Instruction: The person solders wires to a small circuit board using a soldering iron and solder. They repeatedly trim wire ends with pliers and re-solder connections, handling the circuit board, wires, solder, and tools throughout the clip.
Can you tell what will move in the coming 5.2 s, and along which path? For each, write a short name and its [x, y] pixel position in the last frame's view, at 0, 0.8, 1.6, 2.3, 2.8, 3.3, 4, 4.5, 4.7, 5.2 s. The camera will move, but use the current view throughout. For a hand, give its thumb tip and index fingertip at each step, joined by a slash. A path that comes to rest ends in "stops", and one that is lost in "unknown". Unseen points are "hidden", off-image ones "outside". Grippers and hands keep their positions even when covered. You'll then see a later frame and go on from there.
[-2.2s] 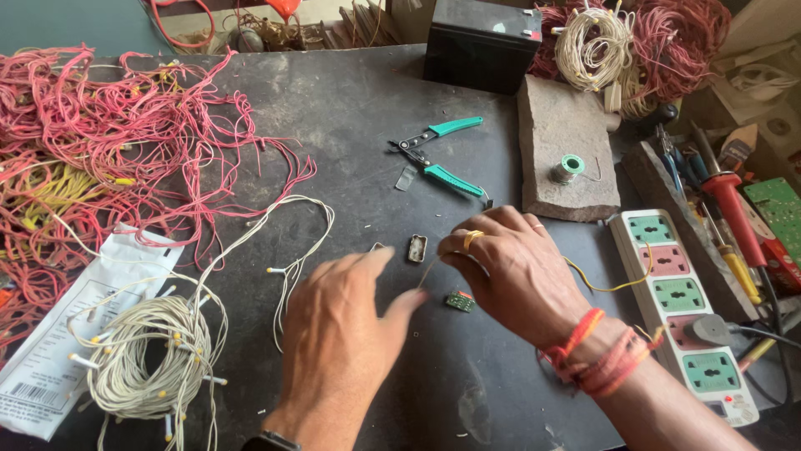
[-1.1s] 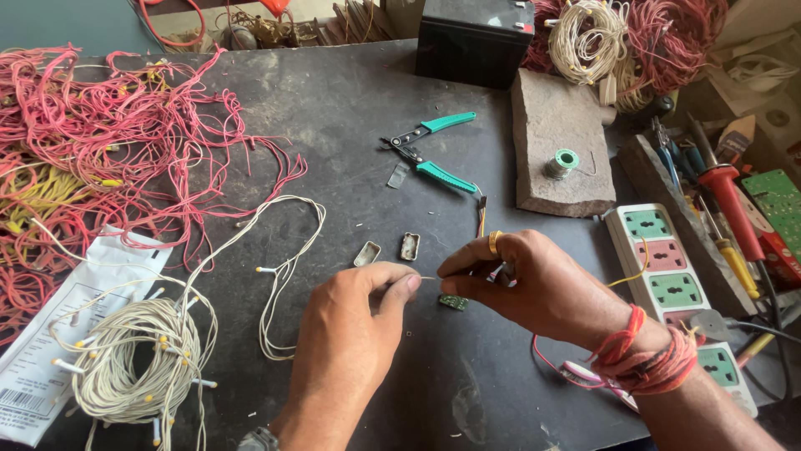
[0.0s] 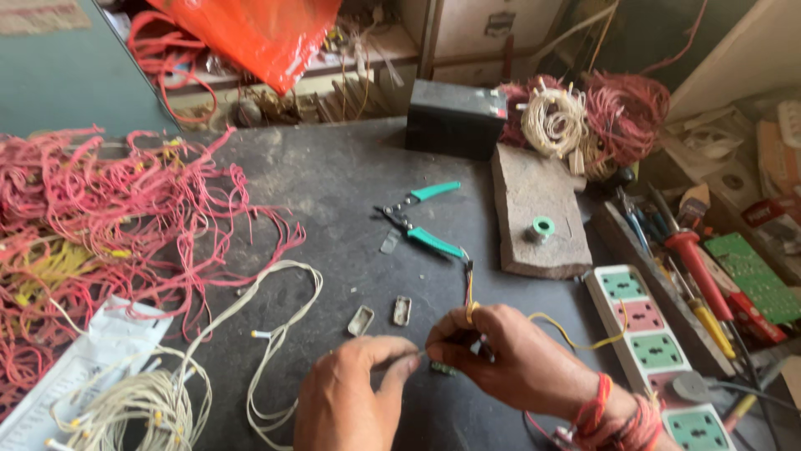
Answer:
white string-light wire: [135, 411] [135, 426] stops
green solder spool: [541, 229] [541, 229] [434, 323] [425, 312] [433, 315] [400, 308] [396, 299] stops
left hand: [416, 351]/[412, 340] [415, 354]/[408, 341] [395, 352]/[389, 339] [393, 353]/[386, 342] [387, 355]/[383, 345] [377, 352]/[375, 347] [368, 351]/[363, 340] [376, 341]/[371, 331] [374, 342]/[366, 333] [386, 344]/[378, 337]
right hand: [436, 357]/[430, 345] [533, 247]/[544, 198] [428, 330]/[425, 300] [428, 325]/[426, 295] [436, 332]/[416, 301] [415, 325]/[395, 287] [423, 325]/[395, 314] [423, 329]/[390, 311] [465, 285]/[457, 262] [697, 222]/[675, 228]

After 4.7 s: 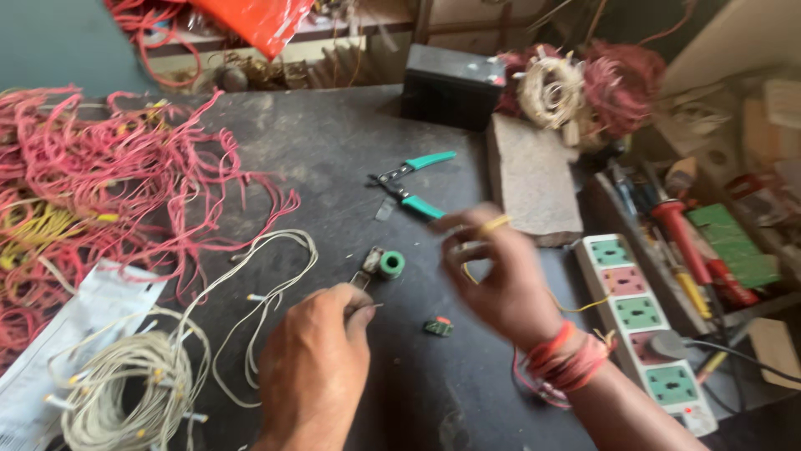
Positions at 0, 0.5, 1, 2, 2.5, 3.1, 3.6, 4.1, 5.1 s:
white string-light wire: [135, 386] [132, 391] [135, 392] [252, 294] [251, 296] [243, 298] stops
red-handled soldering iron: [673, 223] [677, 224] hidden hidden hidden [641, 264] [625, 273] [608, 278] [575, 278]
left hand: [370, 307]/[362, 298] [382, 309]/[373, 302] [379, 306]/[370, 300] [373, 311]/[363, 309] [372, 308]/[362, 308] [377, 313]/[369, 308] [378, 315]/[372, 309] [379, 318]/[373, 313] [384, 328]/[379, 323]
right hand: [459, 252]/[452, 229] [683, 194]/[663, 200] [751, 203]/[713, 207] unknown

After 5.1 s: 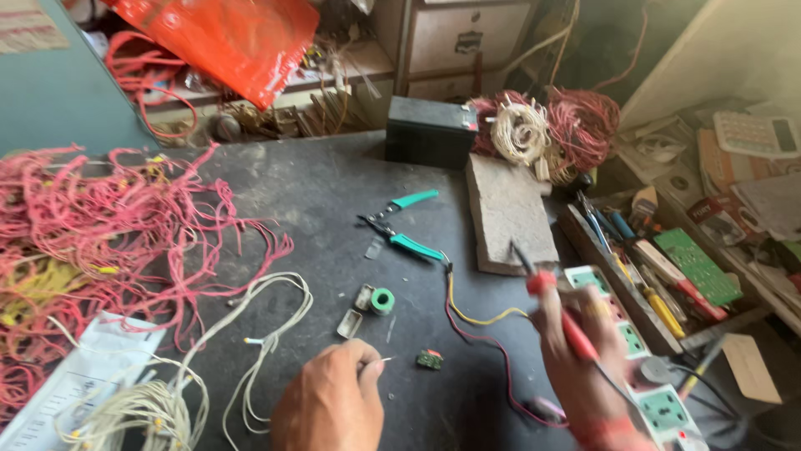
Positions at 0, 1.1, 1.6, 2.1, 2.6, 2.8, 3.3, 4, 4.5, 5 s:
white string-light wire: [238, 341] [133, 435] [129, 444] stops
red-handled soldering iron: [557, 304] [591, 329] [532, 353] [531, 354] [525, 352] [522, 352] [516, 352] stops
left hand: [379, 364]/[374, 359] [387, 365]/[382, 359] [379, 358]/[370, 353] stops
right hand: [546, 277]/[543, 281] [616, 312]/[593, 325] [559, 331]/[537, 345] [556, 334]/[538, 353] [546, 330]/[529, 349] [539, 335]/[529, 354] [531, 336]/[525, 353] [529, 338]/[524, 351] [529, 338]/[522, 352] [536, 334]/[526, 350]

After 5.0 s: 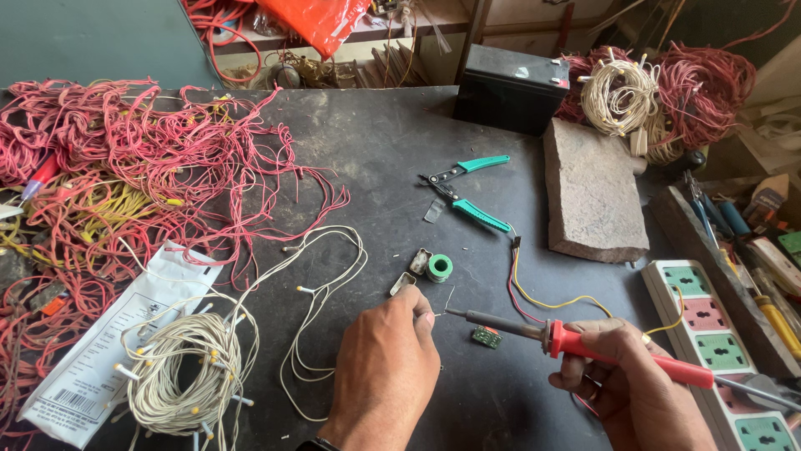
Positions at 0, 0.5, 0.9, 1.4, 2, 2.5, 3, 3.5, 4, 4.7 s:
red-handled soldering iron: [569, 342] [571, 349] [564, 353] [560, 374] [558, 369] [553, 366] stops
left hand: [430, 322]/[424, 320] [423, 318]/[419, 316] [416, 310]/[412, 306] stops
right hand: [598, 327]/[583, 342] [595, 337]/[585, 346] [598, 352]/[570, 349] [590, 397]/[571, 372] [584, 398]/[572, 368] [575, 403]/[569, 375] [579, 401]/[576, 377] [574, 394]/[569, 371] stops

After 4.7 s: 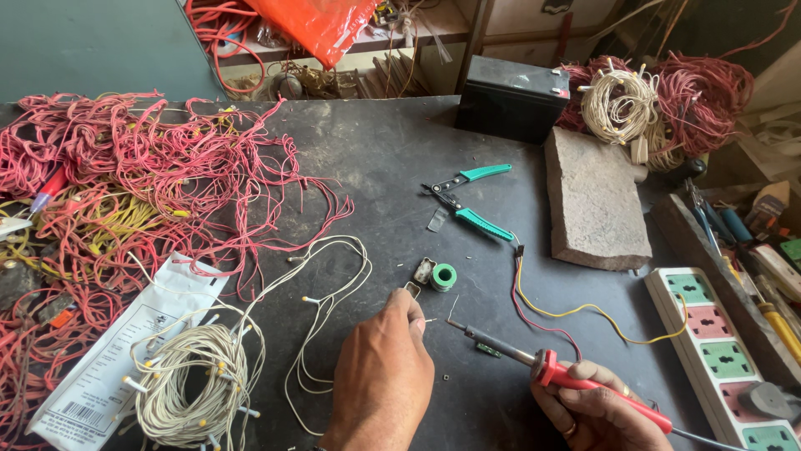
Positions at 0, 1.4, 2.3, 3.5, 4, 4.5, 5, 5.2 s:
red-handled soldering iron: [557, 372] [558, 373] [594, 369] [571, 363] [567, 364] [616, 337] [694, 315] [622, 336]
left hand: [421, 323]/[416, 318] [433, 327]/[423, 331] [418, 320]/[408, 317] [437, 327]/[427, 332] stops
right hand: [580, 404]/[576, 382] [579, 399]/[576, 378] [617, 391]/[614, 375] [596, 357]/[589, 366] [592, 359]/[583, 366] [645, 328]/[613, 334] [732, 316]/[699, 318] [658, 328]/[636, 337]

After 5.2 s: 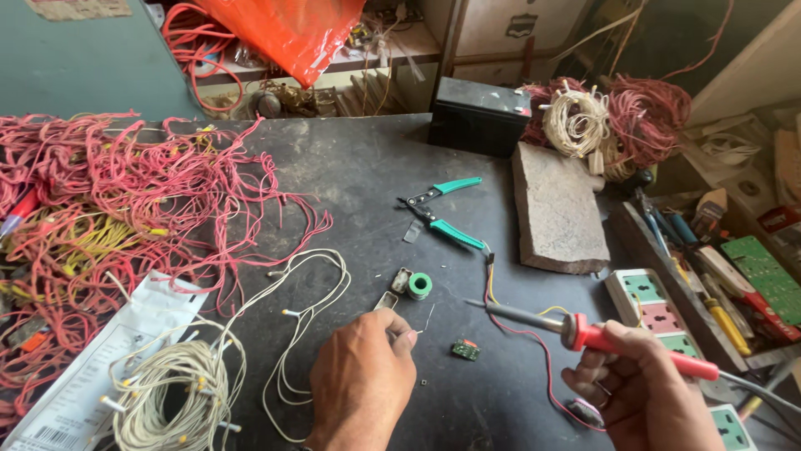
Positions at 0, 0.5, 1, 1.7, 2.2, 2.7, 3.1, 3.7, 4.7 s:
red-handled soldering iron: [591, 336] [550, 350] [541, 351] [541, 353] [543, 352] [545, 352] [543, 353] [543, 353] [603, 360]
left hand: [413, 335]/[401, 341] [415, 335]/[404, 339] [416, 333]/[406, 338] [416, 334]/[407, 339] [415, 337]/[407, 343] [416, 331]/[408, 337] [415, 335]/[409, 342] [417, 333]/[409, 339] [431, 339]/[422, 338]
right hand: [622, 327]/[603, 335] [581, 344]/[566, 348] [569, 344]/[558, 348] [570, 344]/[557, 351] [572, 343]/[559, 348] [574, 342]/[560, 349] [572, 344]/[558, 350] [574, 343]/[559, 349] [632, 350]/[617, 359]

